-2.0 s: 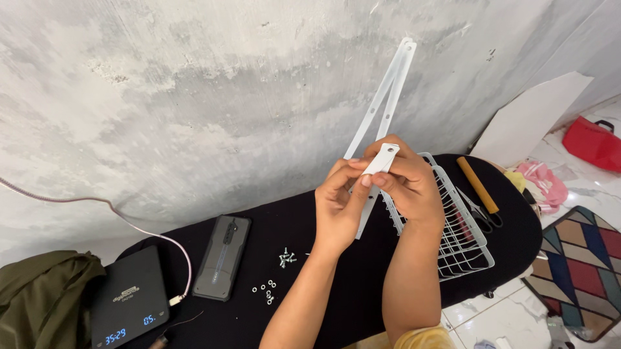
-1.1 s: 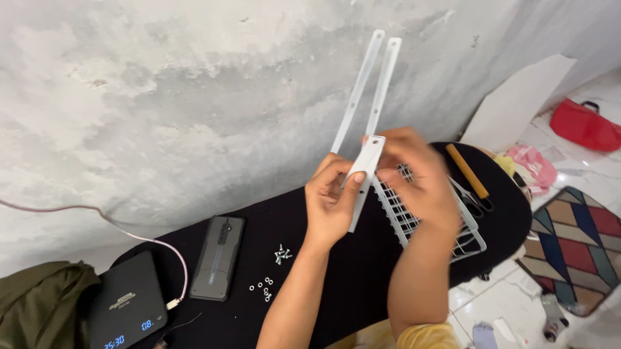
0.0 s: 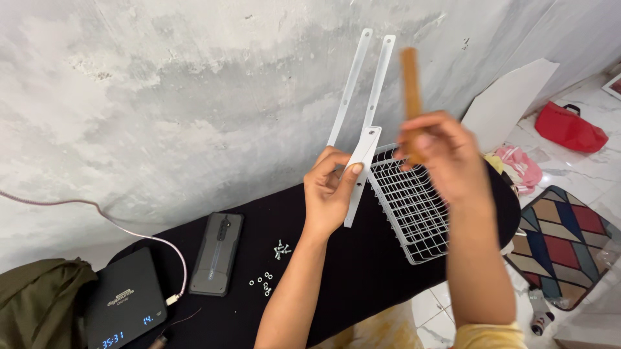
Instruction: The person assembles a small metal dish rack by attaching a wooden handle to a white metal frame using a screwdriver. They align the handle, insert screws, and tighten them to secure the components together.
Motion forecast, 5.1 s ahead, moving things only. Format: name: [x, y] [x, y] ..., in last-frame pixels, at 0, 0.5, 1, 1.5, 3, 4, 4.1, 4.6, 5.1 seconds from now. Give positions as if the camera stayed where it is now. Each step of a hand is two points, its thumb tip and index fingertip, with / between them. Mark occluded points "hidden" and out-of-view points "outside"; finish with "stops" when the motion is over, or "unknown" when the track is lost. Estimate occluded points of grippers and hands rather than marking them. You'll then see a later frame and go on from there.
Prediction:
pair of white metal frames: [363, 152] [367, 159] [368, 159] [369, 162] [373, 161] stops
wooden handle: [412, 105] [364, 109] [363, 114] [382, 113] [375, 103] [382, 100] stops
left hand: [360, 164]/[363, 161] [363, 170]/[367, 166] [369, 166]/[373, 160] [367, 168]/[371, 164] [374, 168]/[376, 164] stops
right hand: [420, 140]/[413, 128] [372, 152]/[374, 149] [372, 160]/[371, 158] [397, 159]/[385, 111] [374, 152]/[376, 106] [379, 152]/[381, 107] [379, 151]/[381, 106] [379, 150]/[382, 107] [381, 149]/[380, 112]

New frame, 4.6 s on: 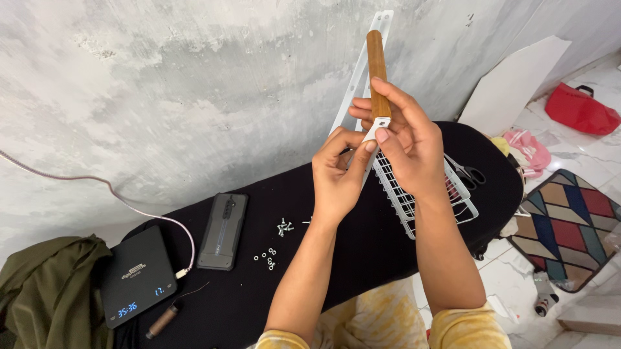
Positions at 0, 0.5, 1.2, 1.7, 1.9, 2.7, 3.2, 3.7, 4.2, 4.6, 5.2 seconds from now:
pair of white metal frames: [374, 134] [373, 134] [377, 132] [377, 131] [378, 129] [376, 123] [376, 121] stops
wooden handle: [378, 76] [380, 75] [379, 73] [377, 73] [377, 71] [373, 73] [374, 72] [379, 67] [380, 62] [381, 58] [381, 66]
left hand: [373, 142]/[375, 141] [374, 143]/[377, 142] [383, 135]/[388, 103] [383, 133]/[388, 101] [383, 134]/[389, 98] [383, 127]/[386, 90] [381, 123]/[385, 90] stops
right hand: [375, 125]/[377, 82] [377, 124]/[376, 86] [381, 126]/[377, 87] [399, 117]/[379, 83] [394, 118]/[380, 80] [399, 106]/[377, 75] [400, 105]/[378, 73] [404, 102]/[380, 70] [403, 101]/[380, 72] [402, 98]/[381, 69] [408, 99]/[382, 71]

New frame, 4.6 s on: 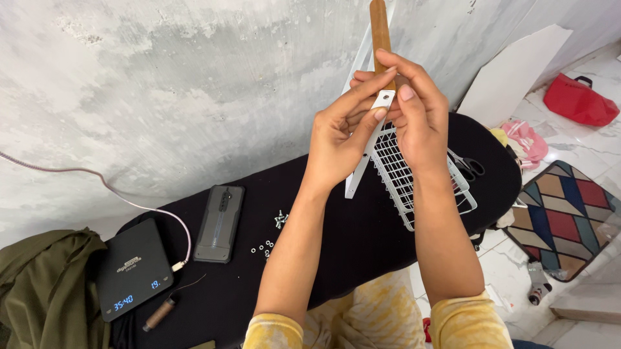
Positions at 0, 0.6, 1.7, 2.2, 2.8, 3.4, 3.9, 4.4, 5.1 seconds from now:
pair of white metal frames: [379, 107] [378, 106] [374, 106] [383, 114] [362, 86] stops
wooden handle: [381, 43] [381, 51] [375, 49] [384, 54] [391, 59] stops
small silver screw: hidden hidden hidden [360, 202] [403, 115] stops
left hand: [384, 111]/[389, 74] [384, 110]/[390, 78] [379, 106]/[385, 83] [388, 115]/[399, 87] [395, 122]/[408, 93] [394, 123]/[410, 92] [395, 123]/[412, 95] stops
right hand: [403, 85]/[381, 55] [409, 86]/[382, 56] [319, 215]/[313, 207] [364, 212]/[368, 208] [408, 124]/[412, 115] [395, 118]/[410, 113] [398, 118]/[416, 115] [404, 115]/[420, 113] [404, 118]/[418, 115]

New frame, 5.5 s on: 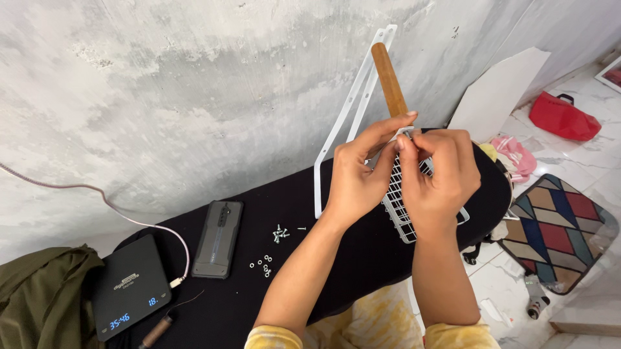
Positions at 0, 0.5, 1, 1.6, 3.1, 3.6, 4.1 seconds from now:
pair of white metal frames: [357, 109] [357, 109] [358, 108] [358, 108] [343, 124] [345, 126] [344, 131]
wooden handle: [390, 83] [389, 84] [388, 85] [379, 78] [364, 108] [370, 110] [391, 102]
small silver screw: [408, 135] [408, 134] [406, 134] [399, 131] [382, 170] [392, 171] [422, 160]
pink-handled screwdriver: [441, 182] [441, 182] [441, 182] [441, 182] [476, 248] [477, 249] [495, 252]
left hand: [397, 143]/[412, 118] [398, 142]/[410, 118] [398, 141]/[410, 117] [397, 139]/[402, 111] [378, 172]/[383, 143] [387, 175]/[393, 150] [412, 168]/[424, 137]
right hand: [401, 135]/[417, 138] [402, 133]/[416, 139] [401, 130]/[414, 136] [476, 191]/[479, 186] [526, 285]/[568, 304] [521, 296]/[565, 316] [544, 318]/[582, 320]

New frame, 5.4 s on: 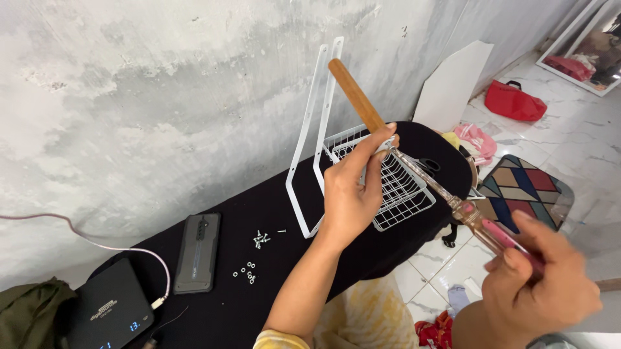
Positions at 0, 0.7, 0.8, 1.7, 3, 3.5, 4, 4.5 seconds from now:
pink-handled screwdriver: [467, 212] [467, 213] [465, 216] [461, 212] [466, 202] stops
right hand: [503, 233]/[524, 224] [500, 245]/[511, 232] [504, 245]/[514, 227] [483, 245]/[506, 249] [494, 223]/[515, 223] [489, 230]/[510, 221] [482, 225]/[504, 224] [479, 225]/[511, 212]

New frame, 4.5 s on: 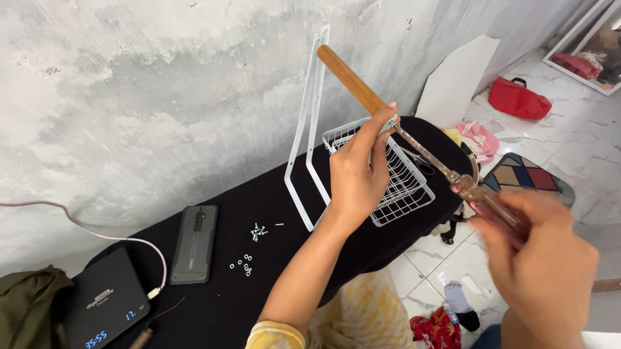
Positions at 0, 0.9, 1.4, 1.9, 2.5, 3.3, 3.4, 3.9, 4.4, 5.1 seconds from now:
pair of white metal frames: [308, 126] [309, 124] [312, 123] [310, 125] [310, 121] [315, 124] [315, 125] [318, 125] [325, 119] [323, 121]
wooden handle: [354, 83] [356, 83] [359, 83] [360, 85] [364, 81] [366, 86] [363, 88] [375, 72] [377, 79] [367, 74]
small silver screw: [395, 126] [396, 126] [400, 126] [403, 126] [407, 125] [405, 124] [401, 124] [407, 124] [414, 122] [407, 117]
pink-handled screwdriver: [465, 186] [459, 191] [464, 191] [469, 189] [471, 190] [474, 188] [471, 186] [478, 186] [489, 180] [474, 178]
left hand: [383, 135]/[390, 104] [388, 135]/[393, 106] [390, 134]/[397, 104] [392, 135]/[400, 105] [399, 133]/[404, 106] [387, 123]/[362, 88] [367, 99]/[353, 87] [390, 89]/[401, 87] [395, 92]/[403, 94] [388, 90]/[393, 89]
right hand: [481, 213]/[514, 199] [482, 217]/[503, 209] [486, 219]/[507, 203] [481, 214]/[501, 208] [485, 215]/[499, 211] [483, 211]/[507, 195] [478, 216]/[508, 197] [501, 212]/[501, 211] [518, 204]/[537, 191] [497, 210]/[500, 186]

